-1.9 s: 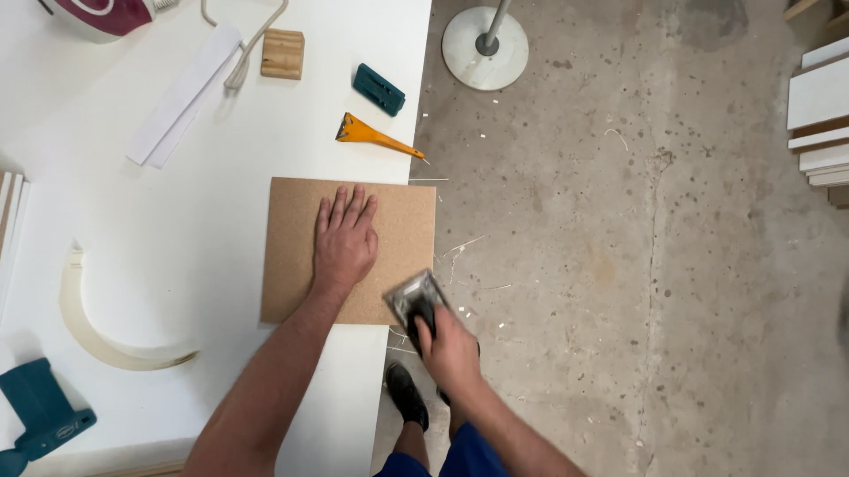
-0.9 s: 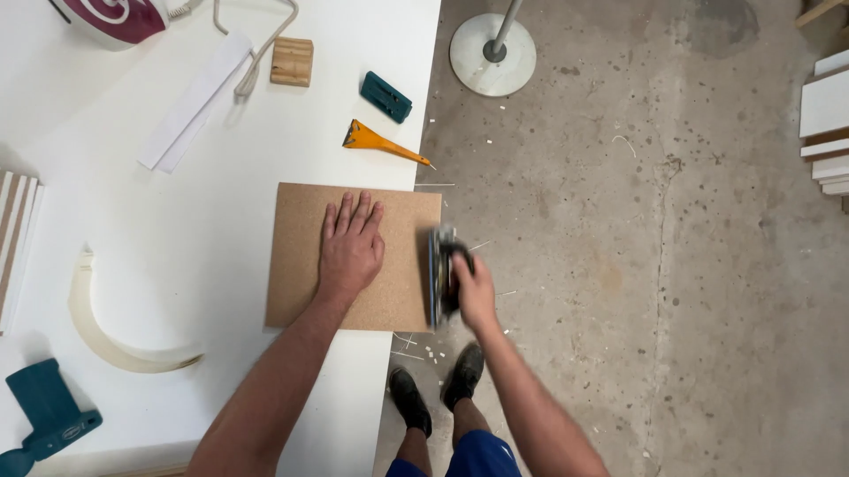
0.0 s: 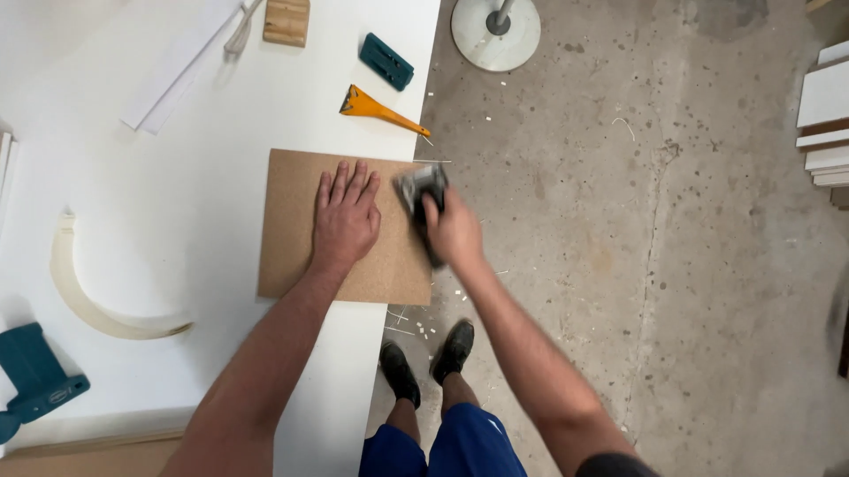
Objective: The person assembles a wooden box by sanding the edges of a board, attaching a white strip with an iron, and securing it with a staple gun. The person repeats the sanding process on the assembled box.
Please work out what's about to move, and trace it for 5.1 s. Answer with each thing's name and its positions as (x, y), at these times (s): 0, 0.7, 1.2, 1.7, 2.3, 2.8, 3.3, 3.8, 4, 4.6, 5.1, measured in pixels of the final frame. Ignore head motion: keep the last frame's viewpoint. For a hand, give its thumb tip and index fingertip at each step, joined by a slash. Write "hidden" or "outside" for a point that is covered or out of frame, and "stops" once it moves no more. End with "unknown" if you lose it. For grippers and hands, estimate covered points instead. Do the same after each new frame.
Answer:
hand sanding block with black handle: (426, 212) (553, 385) (544, 392) (537, 405) (494, 326) (428, 325) (421, 281) (418, 323) (424, 205) (413, 303) (419, 327)
square MDF board with white edge: (348, 227) (352, 232) (331, 245) (348, 228) (338, 245) stops
left hand: (373, 206)/(380, 179) (402, 312)/(409, 250) (409, 251)/(391, 239) (409, 176)/(397, 150) (392, 217)/(369, 170) (385, 213)/(366, 172) (377, 206)/(360, 169) stops
right hand: (428, 206)/(440, 215) (560, 378)/(565, 369) (555, 385)/(555, 377) (547, 398)/(548, 389) (514, 318)/(504, 325) (436, 314)/(436, 311) (428, 269)/(430, 264) (421, 296)/(428, 294) (428, 196)/(435, 202) (416, 286)/(425, 283) (426, 301)/(430, 298)

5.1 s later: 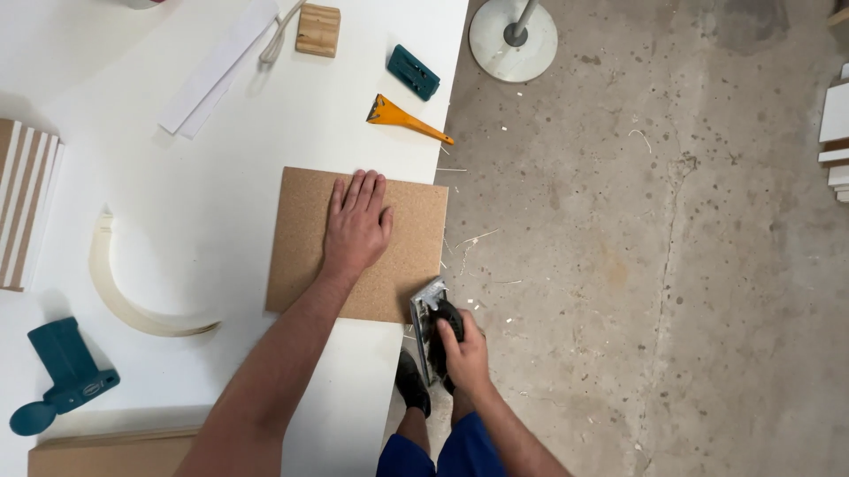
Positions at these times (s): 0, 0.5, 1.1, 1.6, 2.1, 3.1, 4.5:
hand sanding block with black handle: (436, 331) (441, 273) (330, 132) (337, 142) stops
orange scraper: (405, 121) (405, 121) (405, 121) (419, 129) (408, 367) (401, 361) (434, 272)
right hand: (444, 305)/(448, 303) (445, 255)/(451, 254) (325, 138)/(324, 116) (430, 149)/(435, 134) (408, 361)/(399, 356) (400, 355)/(387, 351) (434, 260)/(423, 263)

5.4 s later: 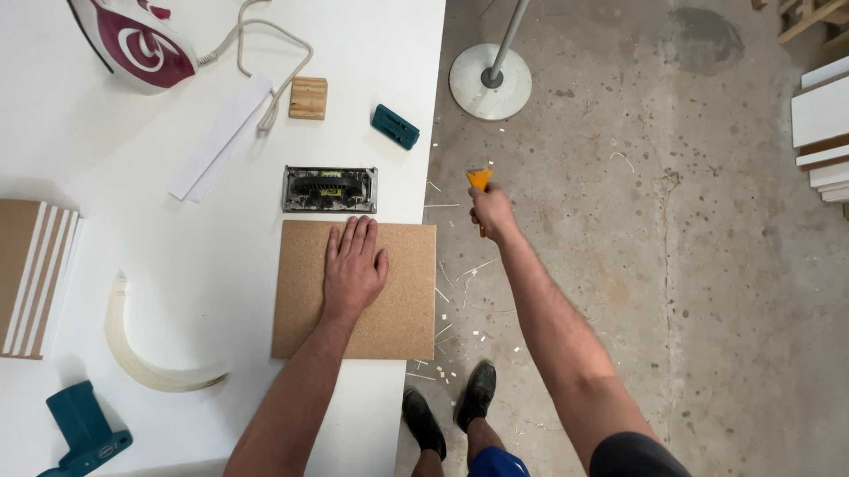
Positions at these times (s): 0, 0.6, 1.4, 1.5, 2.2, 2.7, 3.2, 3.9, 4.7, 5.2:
hand sanding block with black handle: (330, 189) (330, 189) (450, 292) (455, 354) (439, 352) (430, 308) (435, 272) (442, 348) (423, 311) (425, 346)
orange scraper: (480, 193) (393, 97) (407, 99) stops
right hand: (470, 186)/(474, 188) (393, 86)/(401, 77) (463, 277)/(461, 269) (466, 338)/(466, 332) (448, 328)/(449, 324) (436, 297)/(445, 295) (445, 257)/(449, 257) (450, 320)/(448, 326) (428, 304)/(440, 305) (422, 335)/(438, 335)

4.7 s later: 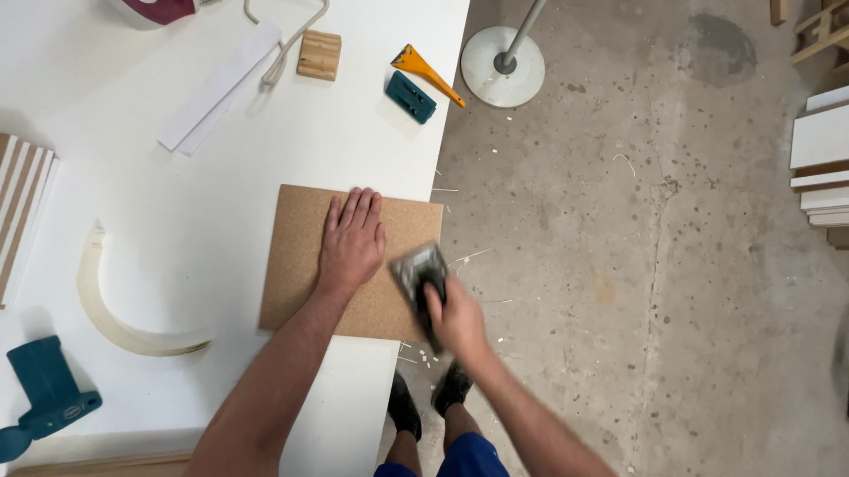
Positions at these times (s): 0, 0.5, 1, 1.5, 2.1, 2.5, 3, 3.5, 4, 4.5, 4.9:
hand sanding block with black handle: (423, 291) (422, 327) (425, 342) (442, 283) (433, 219) (432, 205) (504, 338) (469, 55) outside outside outside
square MDF board with white edge: (352, 264) (352, 264) (352, 264) (352, 264) (352, 264) (352, 264) (352, 264) (352, 264) (348, 244) (409, 288) (572, 460)
left hand: (382, 223)/(378, 192) (382, 223)/(379, 193) (382, 221)/(377, 190) (381, 223)/(378, 192) (380, 222)/(378, 192) (384, 222)/(379, 189) (387, 220)/(382, 188) (400, 233)/(384, 206) (420, 274)/(407, 225) (437, 369)/(415, 353) (572, 476)/outside
right hand: (427, 285)/(438, 286) (418, 316)/(433, 317) (430, 316)/(438, 317) (451, 267)/(451, 264) (436, 219)/(444, 222) (432, 203)/(444, 207) (504, 337)/(516, 328) (473, 60)/(476, 40) outside (419, 244)/(378, 227) (520, 385)/(498, 385)

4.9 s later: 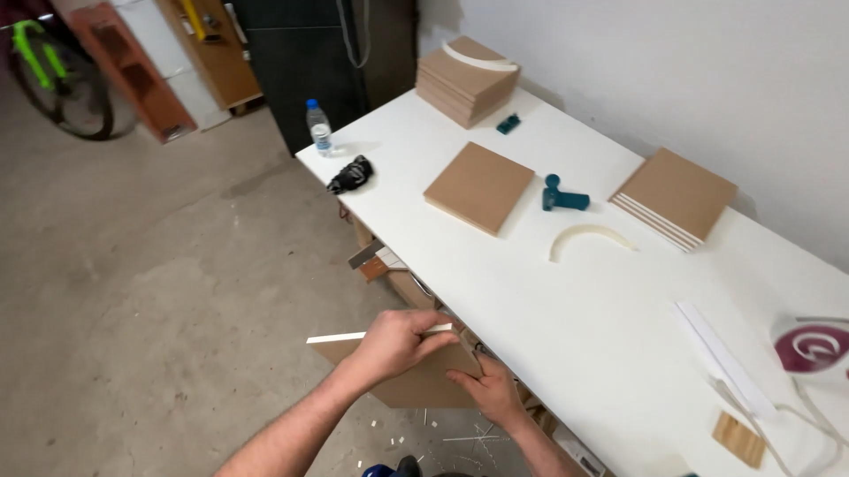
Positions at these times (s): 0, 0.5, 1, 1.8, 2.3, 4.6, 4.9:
square MDF board with white edge: (398, 371) (426, 375) (459, 376) (423, 364) (334, 370) (679, 185) (679, 185)
left hand: (453, 340)/(448, 323) (328, 368)/(316, 347) (419, 367)/(416, 360) (372, 333)/(369, 327) (368, 358)/(325, 341) (428, 293)/(425, 287) (444, 234)/(458, 205)
right hand: (451, 374)/(453, 365) (474, 375)/(475, 367) (498, 378)/(502, 371) (521, 309)/(455, 323) (396, 366)/(397, 350) (563, 321)/(560, 329) (561, 348)/(555, 362)

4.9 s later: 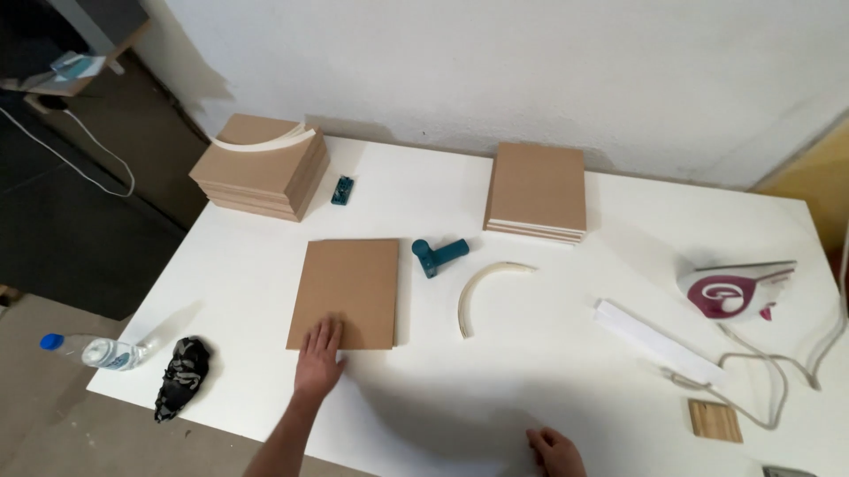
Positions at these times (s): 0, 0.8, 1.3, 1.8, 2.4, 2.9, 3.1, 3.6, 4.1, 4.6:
plain square MDF board: (345, 293) (331, 282) (513, 361) (578, 375) (606, 386) (595, 380) (593, 376) (594, 375) (596, 380) (604, 391)
white edge banding strip: hidden hidden hidden hidden hidden (474, 280) (474, 280) (473, 277) (450, 270) (615, 375)
left hand: (344, 364)/(340, 328) (319, 303)/(321, 295) (496, 352)/(483, 349) (600, 378)/(592, 363) (565, 388)/(557, 348) (452, 309)/(452, 316) (454, 300)/(451, 310) (456, 304)/(450, 308) (461, 298)/(457, 304) (554, 381)/(562, 373)
right hand: (530, 431)/(533, 451) (534, 429)/(539, 454) (580, 423)/(579, 413) (626, 389)/(622, 383) (681, 382)/(687, 353) (690, 376)/(687, 366) (690, 372)/(686, 362) (689, 370)/(684, 360) (694, 375)/(689, 365) (688, 378)/(681, 364)

